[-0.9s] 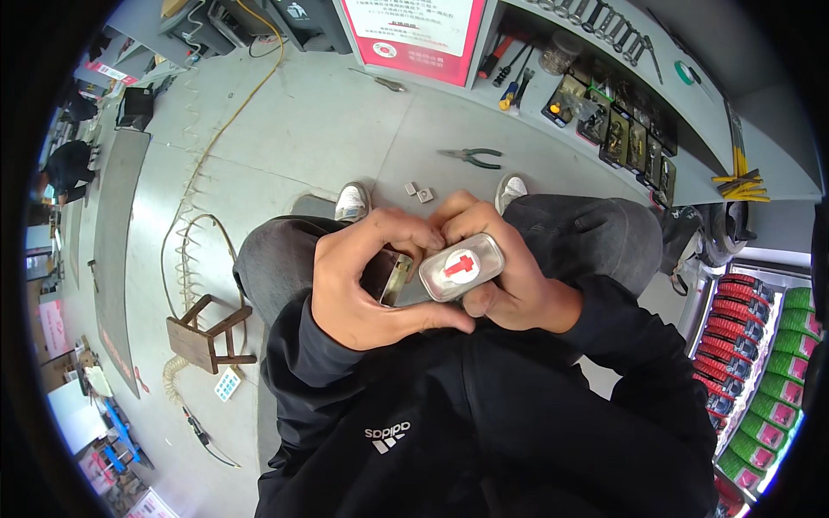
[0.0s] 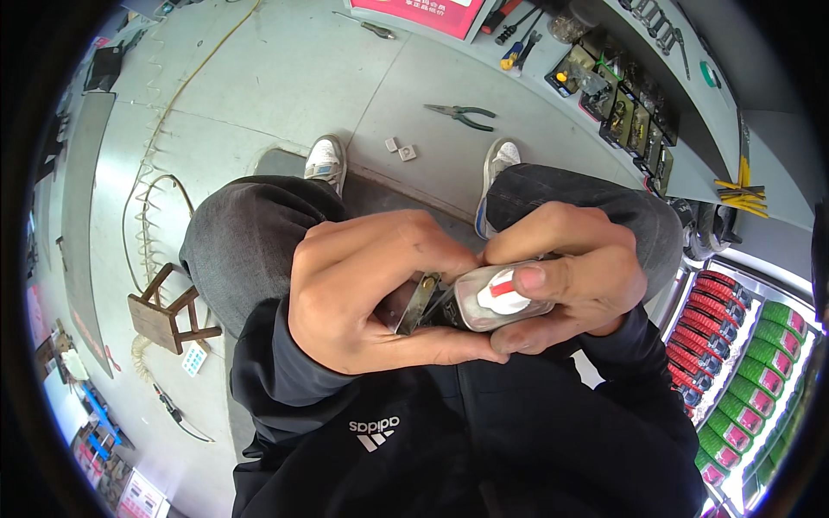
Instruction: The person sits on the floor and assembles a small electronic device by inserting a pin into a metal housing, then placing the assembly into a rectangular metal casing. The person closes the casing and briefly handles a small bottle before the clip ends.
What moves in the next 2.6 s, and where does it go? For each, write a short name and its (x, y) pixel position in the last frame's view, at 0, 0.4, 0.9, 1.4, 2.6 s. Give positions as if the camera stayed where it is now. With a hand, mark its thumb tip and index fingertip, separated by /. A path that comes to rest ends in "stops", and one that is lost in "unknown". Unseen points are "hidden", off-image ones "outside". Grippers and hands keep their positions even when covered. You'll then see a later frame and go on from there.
left hand: (490, 365)/(462, 266) (497, 348)/(470, 272) (500, 347)/(470, 276) (499, 349)/(467, 273) (477, 311)/(444, 272)
right hand: (478, 337)/(506, 278) (481, 337)/(515, 270) (481, 326)/(508, 274) (482, 331)/(520, 272) (430, 316)/(469, 264)

